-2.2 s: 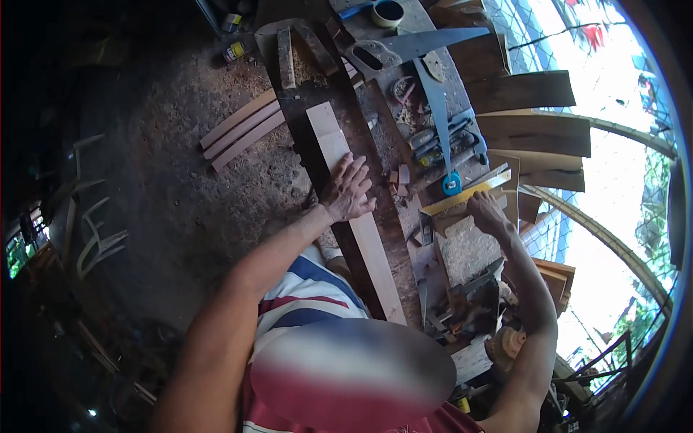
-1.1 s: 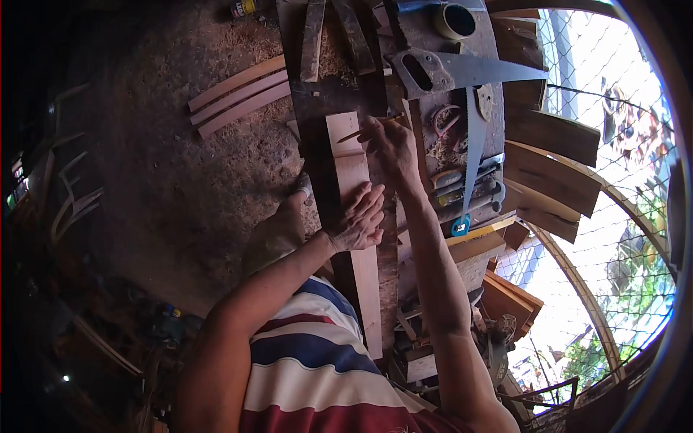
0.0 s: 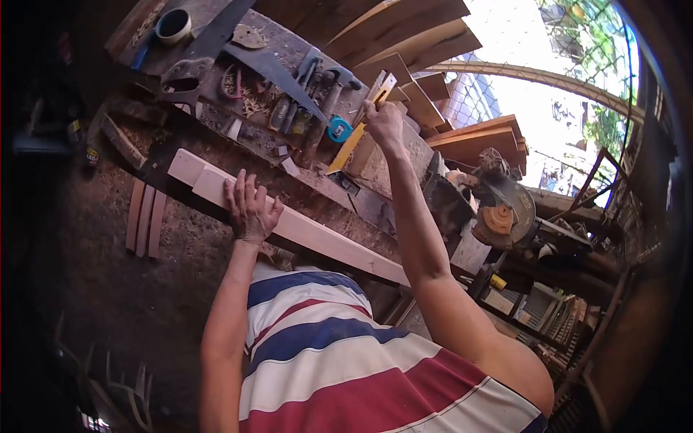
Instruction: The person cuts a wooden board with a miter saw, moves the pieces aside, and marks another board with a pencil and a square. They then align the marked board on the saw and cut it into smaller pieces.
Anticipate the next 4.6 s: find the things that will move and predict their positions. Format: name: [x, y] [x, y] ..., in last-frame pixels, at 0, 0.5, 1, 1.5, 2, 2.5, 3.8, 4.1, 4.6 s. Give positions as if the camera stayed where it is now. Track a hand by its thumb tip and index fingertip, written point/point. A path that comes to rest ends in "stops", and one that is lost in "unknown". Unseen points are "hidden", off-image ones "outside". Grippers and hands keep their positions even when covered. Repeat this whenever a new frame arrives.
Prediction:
pale wooden board with a knot: [295, 225] [288, 221] [316, 233] [366, 246] [352, 248] [323, 239] [320, 253] stops
long pale wooden board: [186, 168] [186, 168] [252, 196] [296, 214] [282, 275] [176, 289] [407, 190] [410, 170] [411, 163]
left hand: [276, 198]/[262, 192] [279, 200]/[267, 191] [285, 235]/[255, 230] [299, 209]/[264, 223] [253, 300]/[251, 283] outside/[160, 396] [425, 223]/[429, 204] [427, 203]/[429, 181] [429, 193]/[434, 171]
right hand: [359, 101]/[363, 115] [361, 199]/[365, 194] [360, 270]/[367, 255] [399, 296]/[411, 280] [380, 277]/[387, 264] [345, 266]/[358, 248] [464, 236]/[458, 232] [465, 221]/[457, 220] [465, 222]/[464, 220]

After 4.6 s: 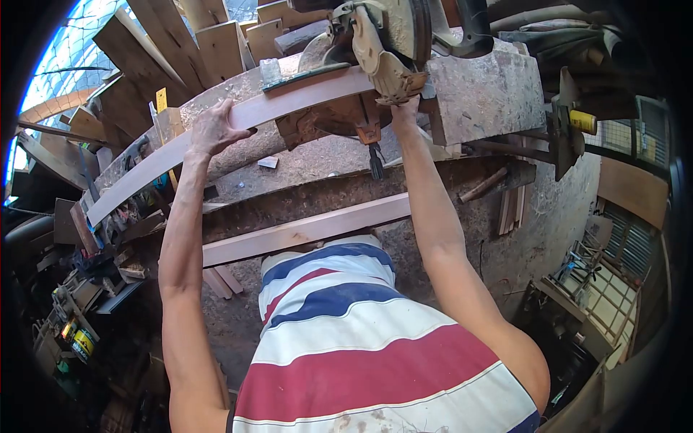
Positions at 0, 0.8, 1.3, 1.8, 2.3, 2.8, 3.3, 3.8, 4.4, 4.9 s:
long pale wooden board: [225, 120] [241, 113] [225, 126] [214, 132] stops
miter saw: [388, 43] [388, 43] [382, 41] [374, 65] [374, 64] [371, 63] [376, 62] [369, 61] [373, 61] [378, 62]
left hand: [251, 131]/[235, 105] [275, 123]/[262, 95] [271, 123]/[259, 91] [274, 120]/[256, 98] stops
right hand: [394, 81]/[388, 81] [457, 47]/[441, 45] outside [458, 34]/[460, 36] [460, 35]/[464, 31] [456, 34]/[458, 33] [460, 35]/[464, 39] [479, 31]/[455, 24] [480, 26]/[451, 20] [482, 43]/[450, 42]

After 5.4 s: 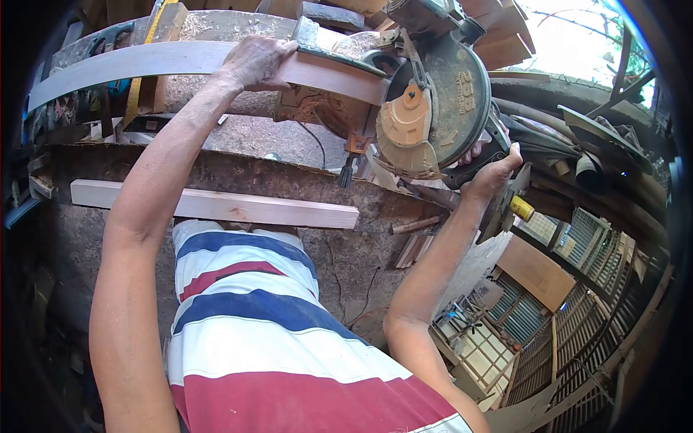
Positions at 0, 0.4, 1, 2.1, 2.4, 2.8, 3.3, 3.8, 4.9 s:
long pale wooden board: [217, 57] [217, 56] [217, 54] [216, 50] [216, 48] [217, 47] [217, 53] [216, 50] [179, 197]
miter saw: [433, 103] [432, 103] [430, 105] [428, 104] [428, 102] [427, 103] [460, 98] [448, 85] [448, 85]
left hand: [286, 81]/[284, 50] [288, 81]/[285, 49] [287, 79]/[287, 46] [292, 76]/[292, 41] [292, 74]/[292, 39] [295, 72]/[293, 39] [290, 81]/[296, 41] [288, 86]/[297, 39] [249, 252]/[228, 225]
right hand: [516, 146]/[493, 122] [514, 151]/[493, 124] [509, 156]/[490, 128] [503, 164]/[485, 132] [503, 165]/[485, 134] [495, 169]/[478, 139] [557, 123]/[518, 114] [410, 117]/[410, 110] [368, 239]/[344, 219]

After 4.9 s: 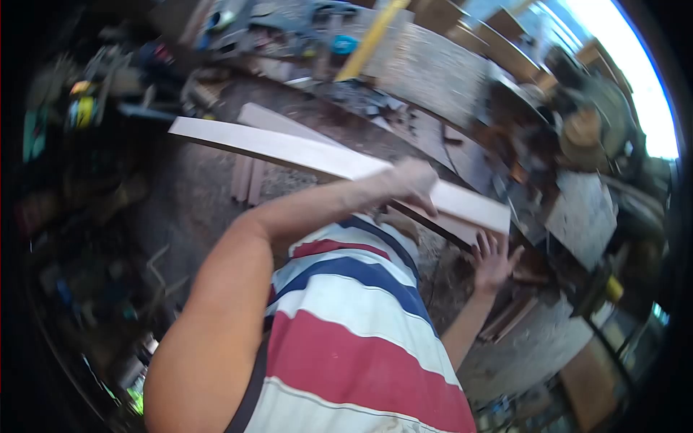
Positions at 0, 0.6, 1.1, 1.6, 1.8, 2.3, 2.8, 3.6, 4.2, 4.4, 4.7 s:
long pale wooden board: [352, 166] [312, 217] [238, 225] [260, 188] [265, 169] [267, 154] stops
left hand: [429, 215]/[415, 190] [317, 236]/[304, 212] [206, 235]/[194, 227] [242, 251]/[235, 249] [242, 209]/[235, 206] [251, 235]/[244, 227] [258, 262]/[257, 261] [388, 238]/[378, 223] [448, 322]/[446, 312] [452, 313]/[447, 304] [474, 322]/[470, 314]
right hand: [517, 244]/[498, 228] [335, 211]/[335, 192] [232, 259]/[236, 257] [231, 182]/[238, 188] [242, 144]/[245, 151] [271, 226]/[276, 226] [398, 270]/[395, 270] [327, 322]/[325, 322] [419, 361]/[418, 357] [432, 360]/[430, 358] [442, 361]/[439, 360]

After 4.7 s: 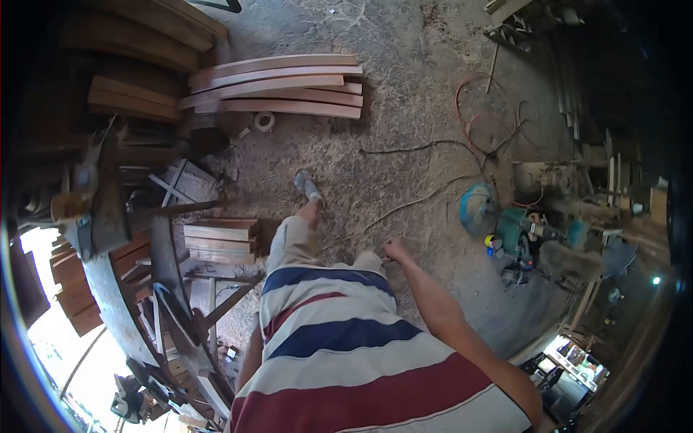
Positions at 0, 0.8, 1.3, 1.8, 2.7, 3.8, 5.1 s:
long pale wooden board: [265, 86] [271, 81] [252, 85] [299, 75] [283, 323] outside [218, 398]
left hand: [269, 306]/[269, 307] [326, 255]/[331, 263] [323, 262]/[331, 268] [306, 143]/[314, 146] [293, 344]/[291, 333] outside [228, 421]/[217, 418]
right hand: [382, 244]/[384, 246] [315, 90]/[316, 75] [312, 102]/[312, 93] [420, 83]/[416, 71] [320, 214]/[290, 208] outside [224, 398]/[229, 396]

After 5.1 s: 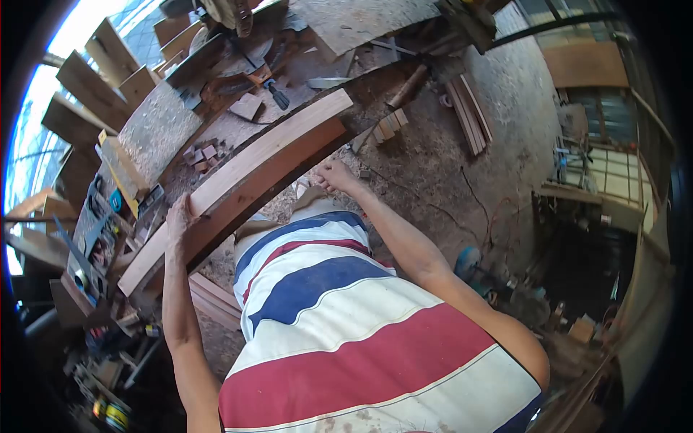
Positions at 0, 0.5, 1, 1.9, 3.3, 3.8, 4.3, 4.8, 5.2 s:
pale wooden board with a knot: [244, 197] [244, 197] [238, 204] [239, 226] [247, 184] [245, 188] [244, 188] [247, 186] [249, 185]
long pale wooden board: [225, 179] [222, 173] [228, 177] [231, 202] [255, 196] [253, 201] [252, 202] [254, 198] [257, 196]
left hand: [205, 217]/[189, 198] [203, 203]/[186, 186] [208, 202]/[192, 194] [173, 262]/[185, 252] [204, 224]/[199, 209] [207, 226]/[201, 209] [210, 223]/[205, 207] [213, 219]/[205, 201] [214, 223]/[206, 206]
right hand: [316, 170]/[317, 177] [334, 160]/[337, 163] [325, 138]/[341, 121] [336, 139]/[344, 139] [342, 112]/[346, 109] [343, 112]/[349, 108] [344, 114]/[347, 113] [345, 112]/[347, 114] [345, 113]/[352, 115]

